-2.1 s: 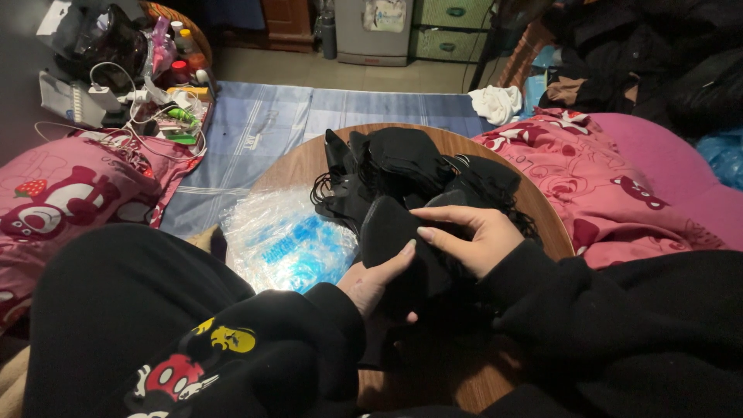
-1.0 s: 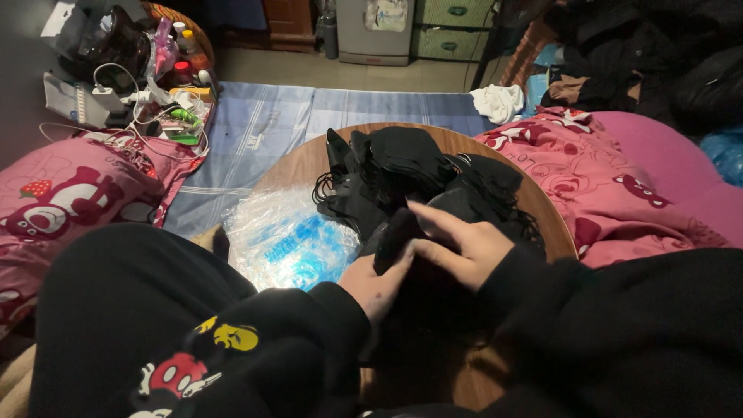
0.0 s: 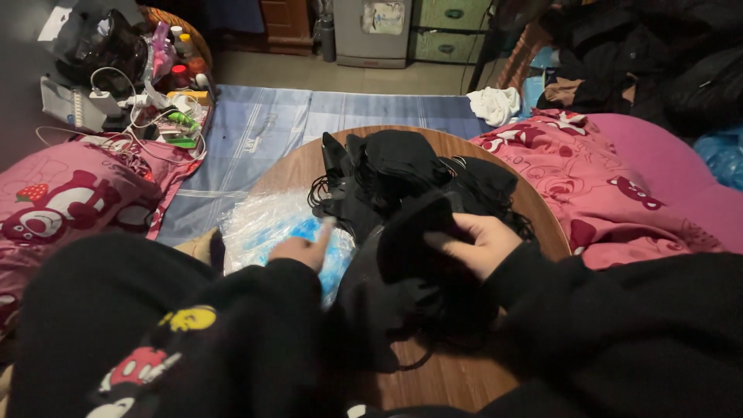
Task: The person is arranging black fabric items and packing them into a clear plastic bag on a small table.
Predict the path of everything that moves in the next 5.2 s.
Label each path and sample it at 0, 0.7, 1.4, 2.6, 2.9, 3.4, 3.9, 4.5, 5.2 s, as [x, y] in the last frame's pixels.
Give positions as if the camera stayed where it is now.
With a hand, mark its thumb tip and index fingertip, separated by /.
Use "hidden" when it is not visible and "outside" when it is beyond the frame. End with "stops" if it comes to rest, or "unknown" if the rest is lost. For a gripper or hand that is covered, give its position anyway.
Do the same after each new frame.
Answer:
stack of black face masks: [416, 242] [420, 247] [419, 248] [401, 267] [401, 266] [401, 267] [401, 264] [415, 236] [417, 234]
clear plastic bag: hidden [295, 253] [291, 246] [372, 191] [378, 200] [378, 207] [377, 207] [392, 202] [397, 209]
left hand: [333, 223]/[314, 260] [262, 268]/[254, 259] [242, 222]/[238, 230] [382, 229]/[388, 211] [383, 233]/[393, 220] [378, 232]/[386, 233] [381, 231]/[394, 210] [420, 251]/[424, 223] [449, 273]/[452, 234]
right hand: [422, 246]/[417, 228] [419, 249]/[422, 236] [421, 252]/[423, 244] [408, 267]/[403, 251] [405, 273]/[398, 226] [410, 277]/[397, 222] [407, 278]/[402, 229] [418, 223]/[443, 227] [416, 233]/[416, 221]

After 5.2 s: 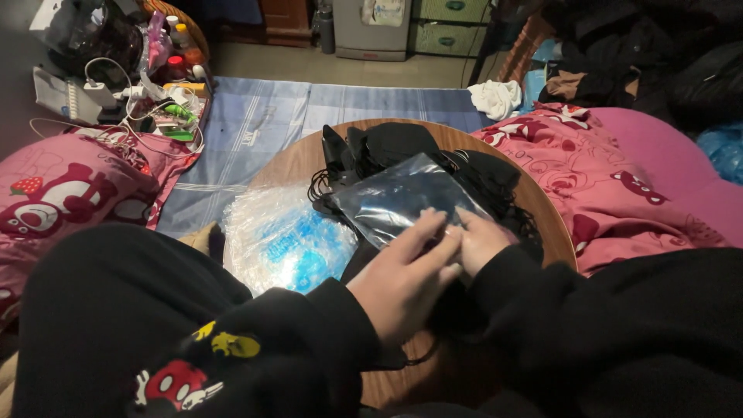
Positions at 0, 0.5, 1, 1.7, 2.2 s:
stack of black face masks: [424, 232] [423, 241] [427, 255] [390, 199] [425, 243]
clear plastic bag: [404, 207] [435, 224] [447, 251] [390, 193] [421, 224]
left hand: [459, 273]/[462, 233] [475, 330]/[469, 245] [378, 225]/[372, 241] [374, 212]/[377, 214] [411, 236]/[401, 242]
right hand: [423, 231]/[422, 218] [426, 241]/[428, 224] [429, 257]/[430, 234] [470, 180]/[427, 203] [446, 230]/[443, 208]

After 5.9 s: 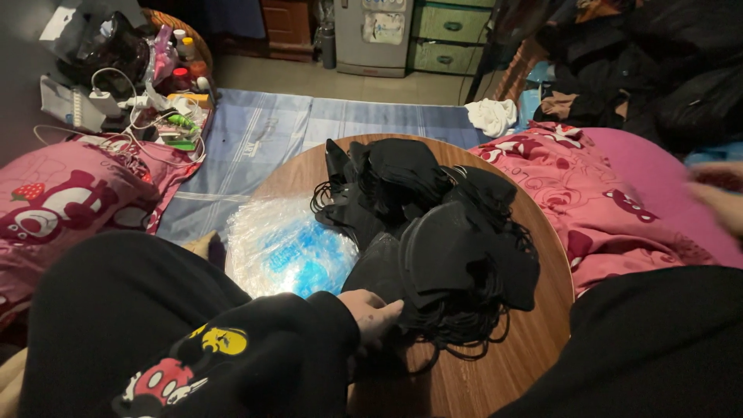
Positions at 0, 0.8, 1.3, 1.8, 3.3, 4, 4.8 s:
bunch of black face masks: [445, 247] [440, 248] [455, 221] [409, 273] [394, 262] [405, 262] [407, 261]
black face mask: hidden hidden hidden [443, 226] [466, 197] [411, 260] hidden
left hand: [399, 306]/[383, 324] [403, 291]/[389, 305] [390, 249]/[396, 276] [424, 255]/[408, 273] [396, 242]/[391, 262] [422, 252]/[415, 262] [424, 254]/[418, 270]

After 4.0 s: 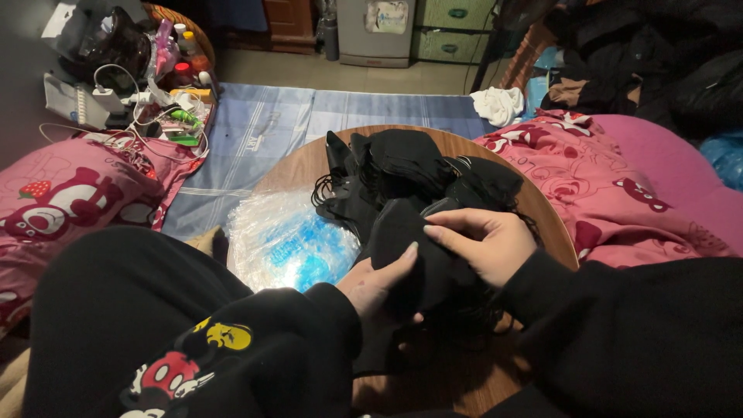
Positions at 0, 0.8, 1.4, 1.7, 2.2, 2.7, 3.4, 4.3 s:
bunch of black face masks: [409, 258] [411, 257] [410, 255] [410, 256] [393, 244] [395, 251] [407, 253] [409, 256]
black face mask: hidden hidden hidden hidden [451, 240] [468, 221] [416, 253] hidden
left hand: [427, 248]/[419, 258] [428, 249]/[423, 266] [427, 249]/[422, 267] [423, 246]/[420, 267] [393, 236]/[390, 257] [406, 237]/[398, 257] [418, 232]/[411, 259] [428, 251]/[420, 268]
right hand: [429, 235]/[430, 219] [430, 230]/[431, 219] [431, 235]/[430, 222] [428, 238]/[429, 223] [458, 249]/[477, 227] [487, 211]/[496, 207] [424, 233]/[426, 216] [428, 233]/[430, 217]

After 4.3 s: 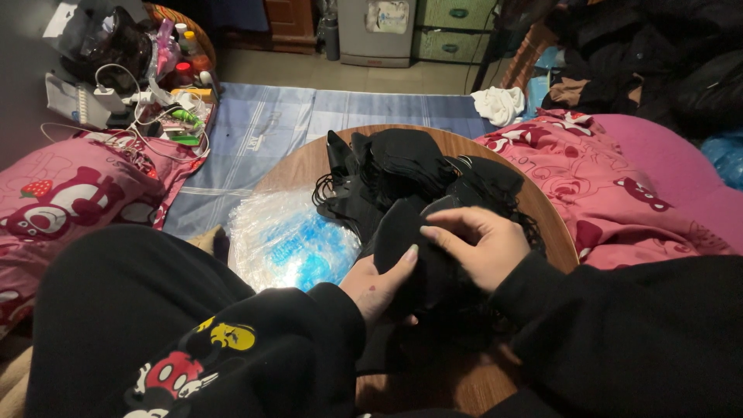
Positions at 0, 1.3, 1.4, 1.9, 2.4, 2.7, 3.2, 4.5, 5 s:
bunch of black face masks: [409, 255] [357, 228] [361, 229] [367, 233] [375, 241] [397, 252] [411, 256] [407, 269] [366, 233]
black face mask: hidden [439, 247] [441, 247] [444, 240] [451, 223] [420, 246] [414, 256] hidden hidden
left hand: [428, 250]/[420, 267] [362, 211]/[363, 236] [362, 213]/[363, 238] [370, 217]/[371, 240] [372, 223]/[371, 248] [414, 231]/[403, 256] [427, 249]/[414, 265] [415, 260]/[408, 292] [354, 207]/[365, 241]
right hand: [428, 233]/[430, 216] [449, 238]/[467, 206] [451, 244]/[475, 208] [466, 225]/[474, 216] [471, 200]/[483, 190] [430, 230]/[434, 209] [427, 233]/[426, 217] [411, 255]/[403, 219] [439, 241]/[442, 224]

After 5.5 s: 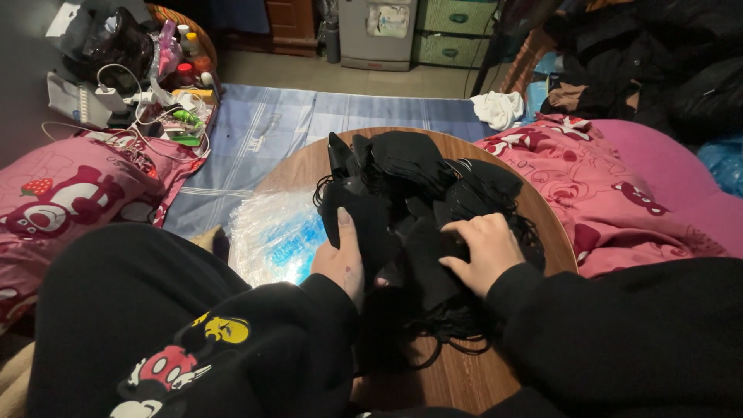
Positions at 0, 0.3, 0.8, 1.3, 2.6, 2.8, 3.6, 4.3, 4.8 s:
bunch of black face masks: [358, 226] [356, 227] [373, 239] [404, 250] [406, 265] [404, 263] [380, 241] stops
black face mask: [439, 261] [442, 232] [420, 231] [409, 250] hidden hidden hidden hidden hidden
black face mask: hidden hidden hidden hidden hidden hidden hidden [500, 249] [493, 215]
left hand: [346, 207]/[358, 237] [348, 206]/[360, 239] [385, 205]/[378, 242] [418, 234]/[409, 253] [409, 274]/[404, 286] [408, 271]/[402, 296] [389, 215]/[384, 257] [386, 221]/[383, 255] [382, 223]/[379, 254]
right hand: [448, 261]/[449, 231] [465, 211]/[473, 206] [441, 219]/[450, 200] [423, 232]/[422, 215] [404, 268]/[392, 228] [402, 271]/[398, 208] [478, 260]/[500, 234] [495, 286]/[512, 265] [507, 202]/[511, 190]

